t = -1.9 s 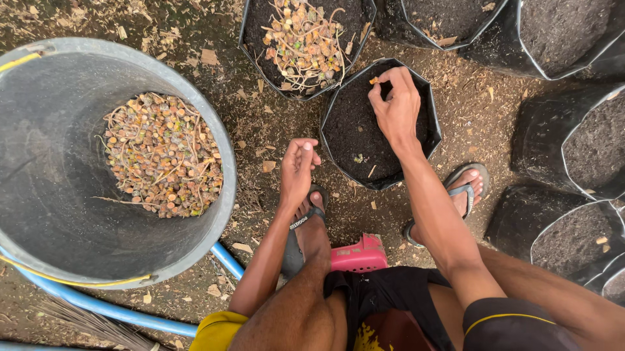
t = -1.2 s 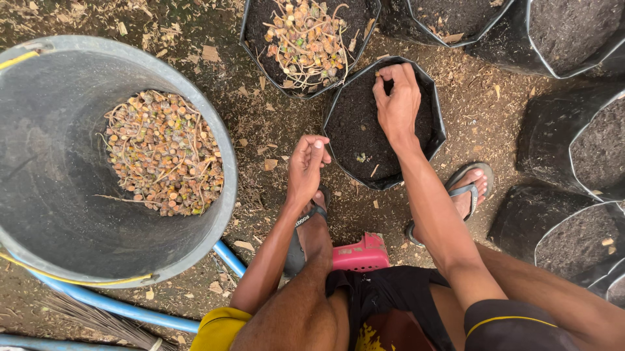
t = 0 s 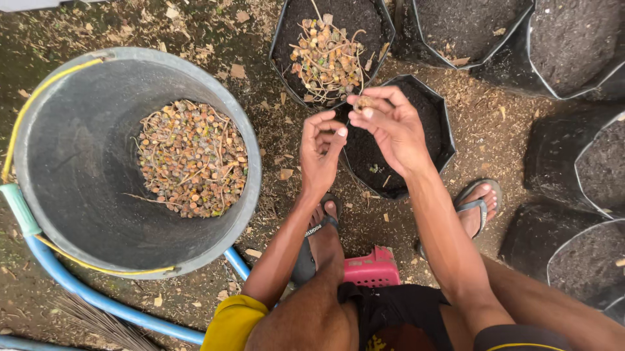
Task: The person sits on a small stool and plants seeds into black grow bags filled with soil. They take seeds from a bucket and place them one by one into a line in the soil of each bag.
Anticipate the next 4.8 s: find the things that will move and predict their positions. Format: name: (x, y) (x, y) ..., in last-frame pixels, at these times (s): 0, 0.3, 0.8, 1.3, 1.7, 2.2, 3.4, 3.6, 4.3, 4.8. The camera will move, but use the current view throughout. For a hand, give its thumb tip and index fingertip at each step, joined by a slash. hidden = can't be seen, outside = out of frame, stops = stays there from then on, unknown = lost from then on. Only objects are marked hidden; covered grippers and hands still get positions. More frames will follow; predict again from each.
large pinkish-brown seed: (362, 104) (374, 124) (404, 107) (391, 105) stops
tiny pale green sprout: (374, 169) (374, 169) (374, 169) (374, 169) (374, 169) (374, 169) (374, 169) (374, 169) (374, 169) (382, 150)
left hand: (344, 130)/(333, 115) (365, 141)/(355, 113) (365, 143)/(362, 125) (358, 148)/(358, 136) stops
right hand: (370, 110)/(368, 94) (382, 128)/(375, 113) (405, 112)/(409, 105) (394, 108)/(397, 103) (390, 111)/(390, 103) (388, 114)/(388, 108) (394, 122)/(393, 110) (392, 122)/(394, 117) (390, 121)/(391, 117) (383, 156)/(387, 152)

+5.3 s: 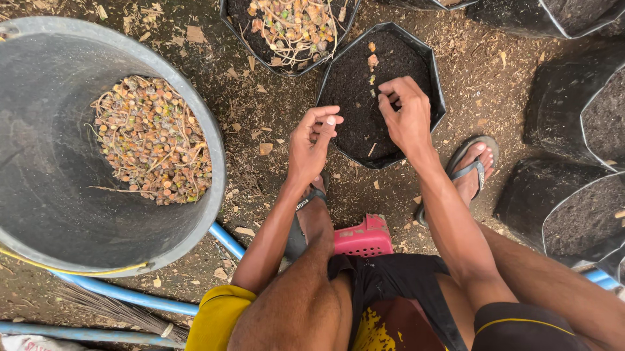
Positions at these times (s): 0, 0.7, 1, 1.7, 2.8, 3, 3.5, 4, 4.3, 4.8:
oblong tan seed: hidden hidden hidden hidden (386, 74) (391, 94) (387, 109) (390, 108) (377, 105) (373, 102)
left hand: (333, 120)/(336, 109) (334, 120)/(337, 111) (332, 121)/(336, 111) (332, 119)/(335, 110) (335, 119)/(337, 109) (338, 120)/(341, 110) (363, 123)/(364, 107) (348, 125)/(350, 112) stops
right hand: (381, 96)/(383, 90) (376, 84)/(376, 79) (373, 81)/(372, 78) (343, 51)/(348, 52) (384, 81)/(386, 69) (392, 101)/(392, 85) (390, 124)/(391, 101) (387, 118)/(392, 103) (375, 114)/(382, 95) (373, 106)/(376, 99)

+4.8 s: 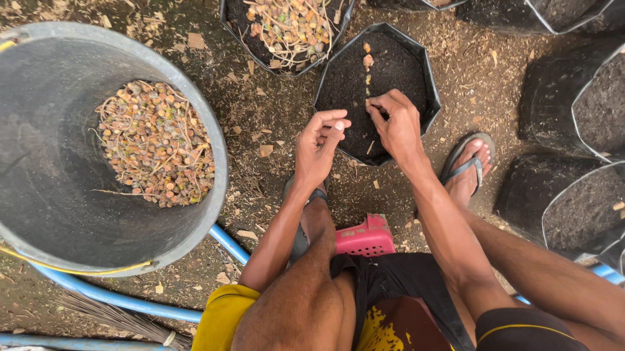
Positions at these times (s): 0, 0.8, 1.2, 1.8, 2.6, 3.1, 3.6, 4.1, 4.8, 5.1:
round tan seed: hidden hidden (336, 53) (373, 122) stops
right hand: (369, 107)/(372, 99) (320, 49)/(320, 41) (337, 64)/(337, 41) (374, 126)/(375, 118) (375, 116)/(377, 115) (338, 67)/(342, 67) (345, 56)/(353, 54) (372, 129)/(378, 125) (375, 126)/(376, 122) (379, 120)/(379, 119)

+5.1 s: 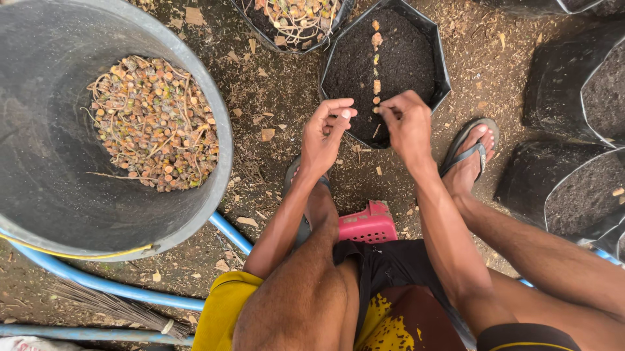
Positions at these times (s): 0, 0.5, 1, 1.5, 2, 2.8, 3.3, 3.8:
small yellow-green seed: hidden hidden hidden hidden (386, 110) (379, 121) stops
left hand: (347, 112)/(350, 101) (344, 113)/(347, 102) (341, 111)/(344, 100) (342, 112)/(344, 101) (350, 120)/(353, 109) (356, 122)/(355, 110) (373, 122)/(373, 114) (306, 139)/(296, 136)
right hand: (384, 104)/(384, 103) (383, 100)/(386, 99) (346, 30)/(351, 31) outside (388, 110)/(388, 105) (383, 121)/(382, 116) (385, 125)/(386, 120) (384, 120)/(383, 115)

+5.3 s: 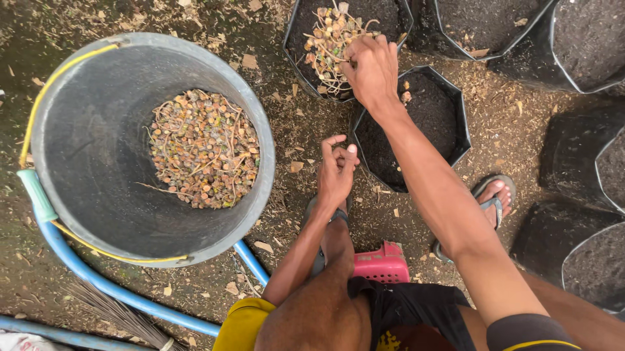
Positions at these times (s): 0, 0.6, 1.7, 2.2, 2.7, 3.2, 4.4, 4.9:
small tan seed: hidden (414, 149) (402, 177) stops
round yellow-orange seed: hidden hidden hidden hidden hidden (385, 119) (426, 86) (423, 86)
left hand: (352, 148)/(343, 139) (388, 171)/(381, 157) (392, 194)/(392, 190) (386, 173)/(381, 162) (373, 162)/(370, 153) (372, 142)/(366, 121) (390, 166)/(390, 156) (388, 166)/(388, 157)
right hand: (347, 65)/(351, 58) (414, 148)/(415, 143) (404, 175)/(407, 175) (394, 99)/(397, 102) (372, 56)/(373, 48) (397, 125)/(390, 118) (428, 92)/(431, 87) (431, 97)/(427, 88)

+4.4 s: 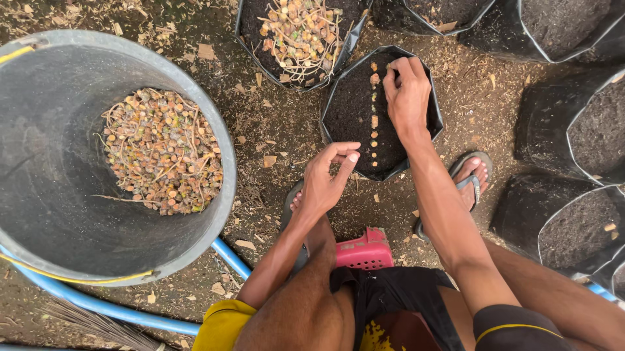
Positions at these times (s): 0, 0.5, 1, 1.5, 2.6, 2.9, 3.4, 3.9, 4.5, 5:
oblong reddish-brown seed: hidden hidden hidden (330, 20) (390, 82) stops
left hand: (356, 156)/(356, 145) (354, 155)/(355, 146) (346, 152)/(348, 141) (340, 149)/(342, 141) (347, 154)/(344, 139) (347, 154)/(344, 139) (344, 151)/(333, 129) (343, 152)/(336, 132) (348, 154)/(342, 135) (350, 155)/(345, 137)
right hand: (391, 72)/(394, 66) (395, 77)/(390, 68) (366, 59)/(365, 55) (332, 25)/(335, 22) (394, 85)/(393, 80) (390, 81)/(389, 83) (319, 51)/(325, 45) (320, 46)/(323, 44) (399, 98)/(403, 93) (390, 101)/(390, 96)

